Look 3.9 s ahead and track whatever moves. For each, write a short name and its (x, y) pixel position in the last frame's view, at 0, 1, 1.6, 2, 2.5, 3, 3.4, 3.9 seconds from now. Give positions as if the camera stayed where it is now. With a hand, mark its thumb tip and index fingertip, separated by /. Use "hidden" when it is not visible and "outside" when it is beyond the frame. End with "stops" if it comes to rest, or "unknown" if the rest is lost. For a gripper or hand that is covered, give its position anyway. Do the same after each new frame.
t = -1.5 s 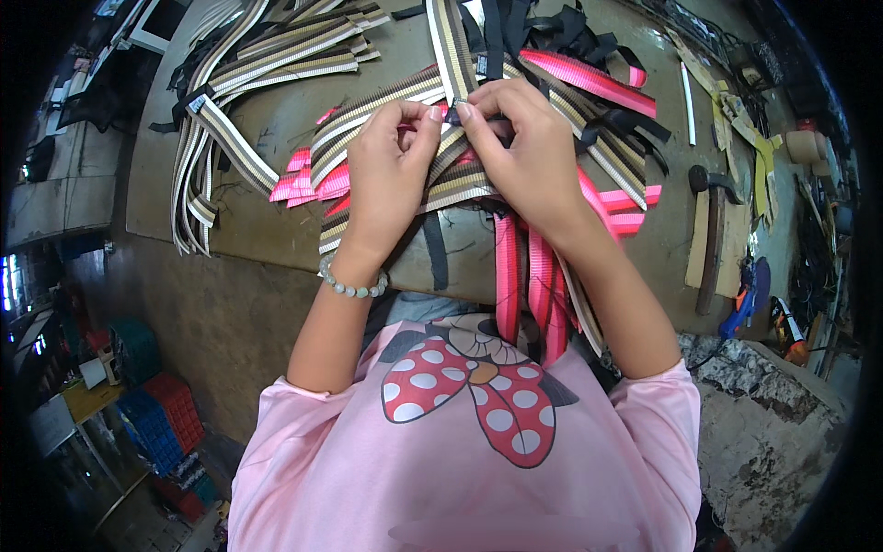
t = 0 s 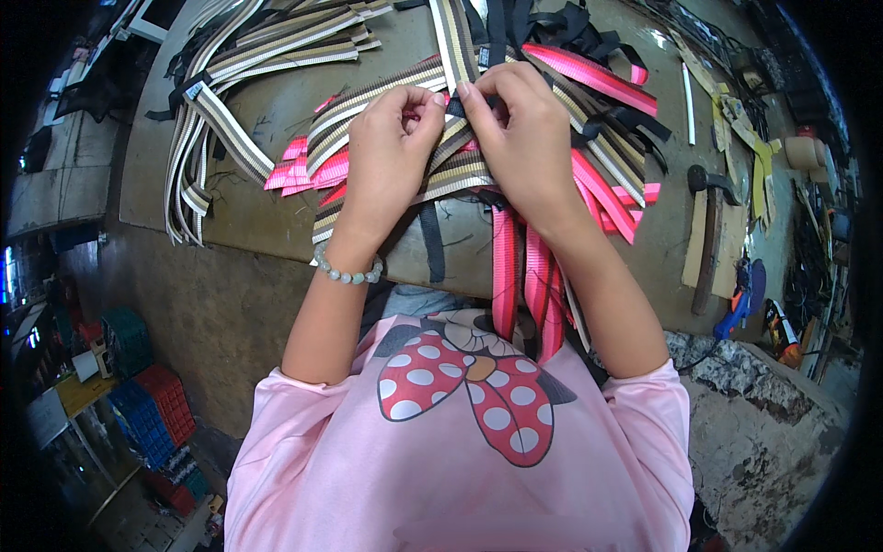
brown striped strap with black tail: (459, 105) (474, 110) (473, 110) (452, 114) (459, 116) (455, 117) (461, 115) (438, 37)
left hand: (440, 102)/(431, 109) (481, 136)/(459, 132) (469, 137)/(465, 125) (351, 109)/(344, 120) (445, 139)/(434, 131) (362, 118)/(360, 123) (427, 156)/(405, 114) (372, 82)/(382, 53)
right hand: (467, 91)/(480, 94) (516, 93)/(525, 99) (506, 112)/(514, 113) (521, 84)/(521, 91) (485, 112)/(497, 113) (497, 104)/(504, 113) (504, 97)/(503, 98) (611, 58)/(593, 62)

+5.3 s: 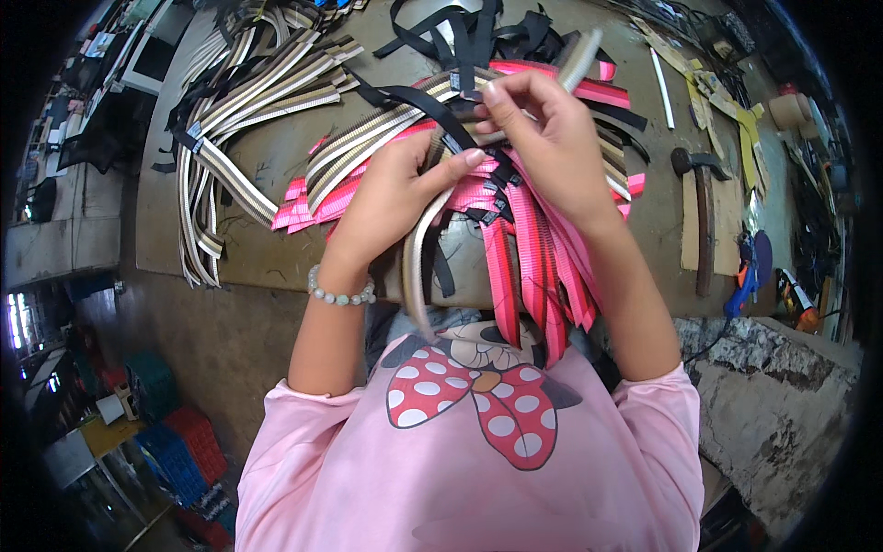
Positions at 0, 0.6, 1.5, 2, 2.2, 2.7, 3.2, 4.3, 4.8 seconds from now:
brown striped strap with black tail: (462, 141) (455, 155) (455, 159) (456, 163) (456, 164) (456, 160) (456, 139) (465, 153) (465, 154)
left hand: (475, 160)/(445, 175) (434, 163)/(426, 143) (458, 194)/(456, 181) (451, 198)/(446, 187) (452, 210)/(448, 200) (448, 195)/(439, 165) (431, 139)/(439, 139) (375, 163)/(382, 167) (429, 151)/(435, 116)
right hand: (492, 91)/(485, 97) (477, 130)/(477, 133) (488, 170)/(497, 164) (488, 170)/(490, 164) (483, 170)/(486, 164) (484, 147)/(483, 141) (637, 85)/(612, 80) (510, 119)/(514, 122) (509, 143)/(518, 147)

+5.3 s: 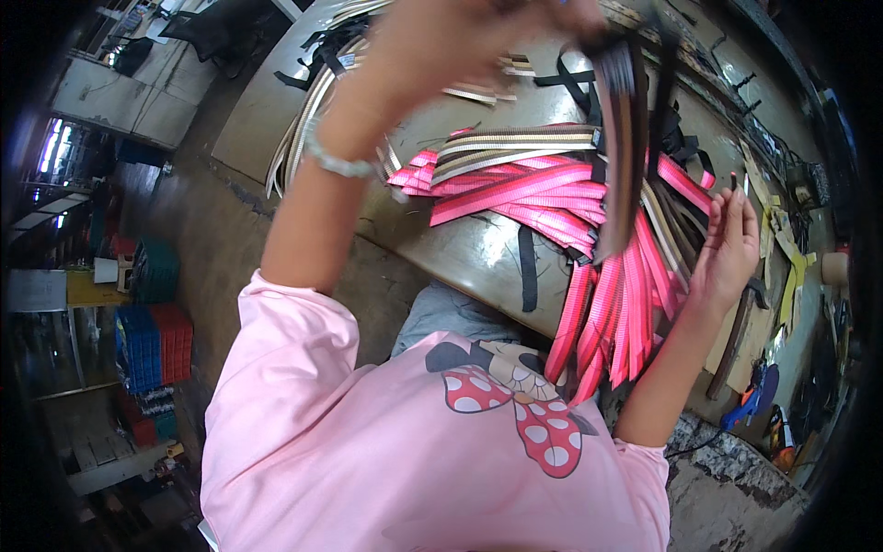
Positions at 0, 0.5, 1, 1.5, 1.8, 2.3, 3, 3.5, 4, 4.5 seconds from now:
brown striped strap with black tail: (600, 139) (600, 139) (603, 173) (589, 190) (585, 197) (588, 194) (620, 168) (586, 196) stops
left hand: (548, 27)/(551, 18) (546, 121)/(537, 105) (582, 191)/(565, 153) (600, 181)/(580, 175) (577, 169)/(568, 174) (513, 132)/(507, 144) (595, 188)/(597, 176) (572, 193)/(557, 199) (573, 206)/(557, 207) (568, 197)/(562, 201)
right hand: (735, 193)/(732, 185) (690, 180)/(686, 172) (667, 187)/(661, 178) (630, 177)/(624, 186) (608, 177)/(611, 186) (620, 167)/(619, 179) (724, 187)/(708, 173) (603, 190)/(604, 196) (603, 189)/(602, 195) (584, 197)/(591, 204)

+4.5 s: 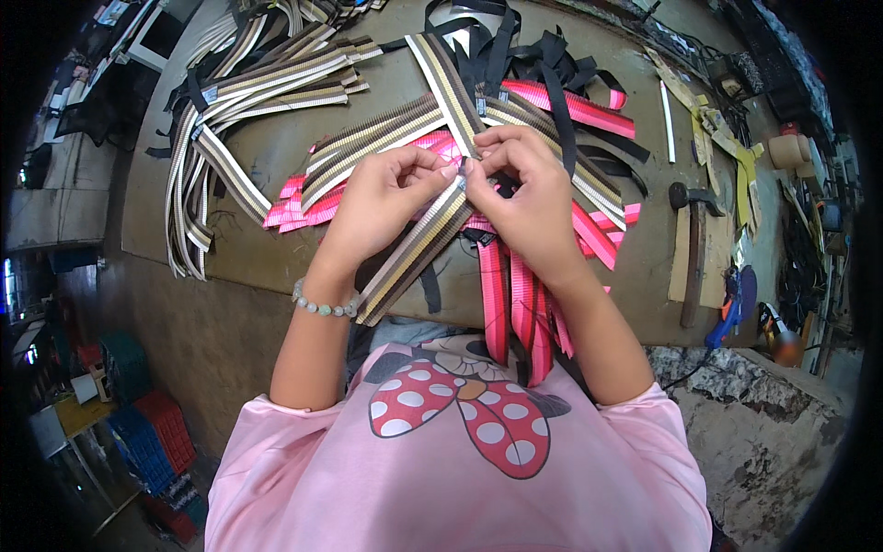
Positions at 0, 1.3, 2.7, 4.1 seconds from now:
brown striped strap with black tail: (470, 168) (429, 159) outside hidden
brown striped strap with black tail: (491, 108) (491, 108) (491, 108) (485, 160)
left hand: (453, 173)/(450, 178) (425, 187)/(415, 176) (270, 10)/outside (464, 144)/(453, 143)
right hand: (471, 167)/(482, 171) (462, 159)/(472, 163) (642, 106)/(621, 104) (499, 133)/(506, 148)

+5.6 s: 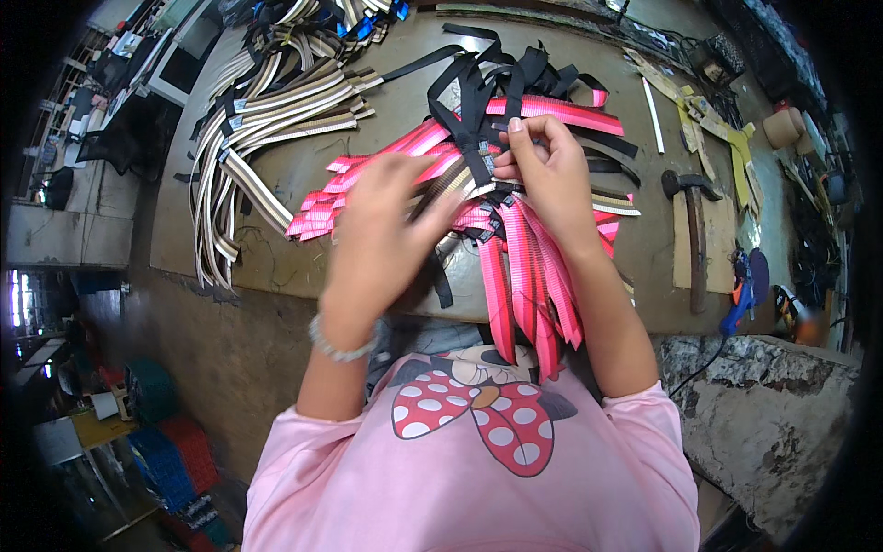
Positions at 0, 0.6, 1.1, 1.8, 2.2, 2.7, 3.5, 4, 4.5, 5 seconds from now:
brown striped strap with black tail: (481, 168) (466, 150) (463, 170) (462, 172) (468, 166) outside hidden hidden hidden hidden
brown striped strap with black tail: hidden (502, 188) (502, 188) (502, 188) (502, 188) (502, 188) (477, 169) (473, 184) (469, 182) (476, 183)
left hand: (434, 203)/(409, 174) (447, 164)/(442, 162) (450, 180)/(451, 187) (445, 189)/(443, 193) (381, 152)/(372, 133) (286, 52)/(294, 42) (485, 189)/(467, 172) (456, 169)/(451, 182) (449, 170)/(449, 179) (323, 186)/(317, 197)
right hand: (508, 122)/(506, 135) (534, 121)/(518, 123) (474, 164)/(482, 167) (466, 175)/(477, 173) (521, 114)/(511, 124) (590, 101)/(577, 107) (506, 132)/(508, 143) (482, 152)/(491, 157) (472, 166)/(481, 164) (492, 137)/(494, 151)

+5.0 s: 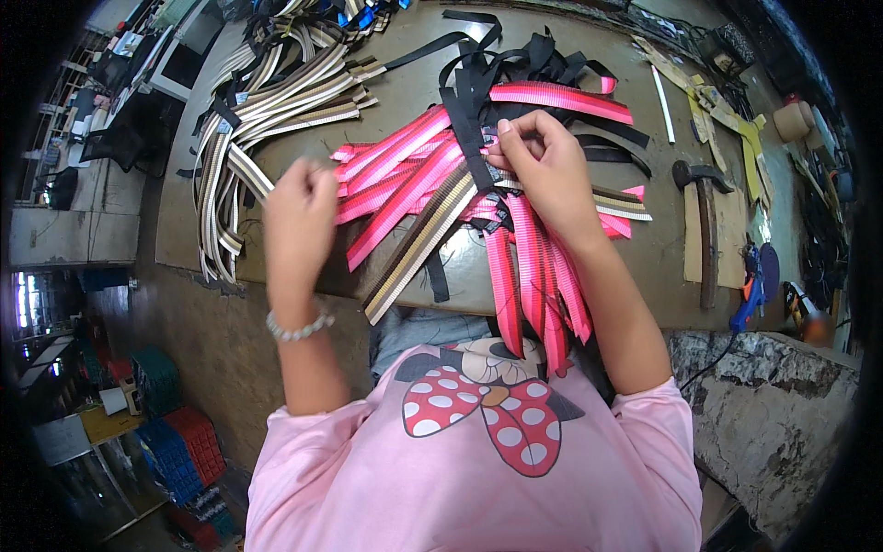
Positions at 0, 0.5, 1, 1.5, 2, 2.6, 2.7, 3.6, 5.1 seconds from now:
brown striped strap with black tail: (481, 172) (483, 176) (481, 182) (486, 187) (485, 182) (458, 170) (456, 171) (451, 174) (461, 173)
left hand: (326, 177)/(320, 188) (464, 188)/(460, 166) (450, 177)/(443, 168) (474, 211)/(465, 199) (465, 198)/(459, 189) (432, 165)/(431, 169) (431, 168)/(432, 171) (434, 181)/(433, 188) (475, 206)/(465, 198)
right hand: (499, 125)/(501, 139) (489, 151)/(497, 157) (485, 169)/(494, 173) (491, 168)/(503, 174) (496, 153)/(502, 157) (475, 141)/(478, 150) (469, 146)/(476, 155) (456, 172)/(469, 172) (494, 155)/(506, 158)

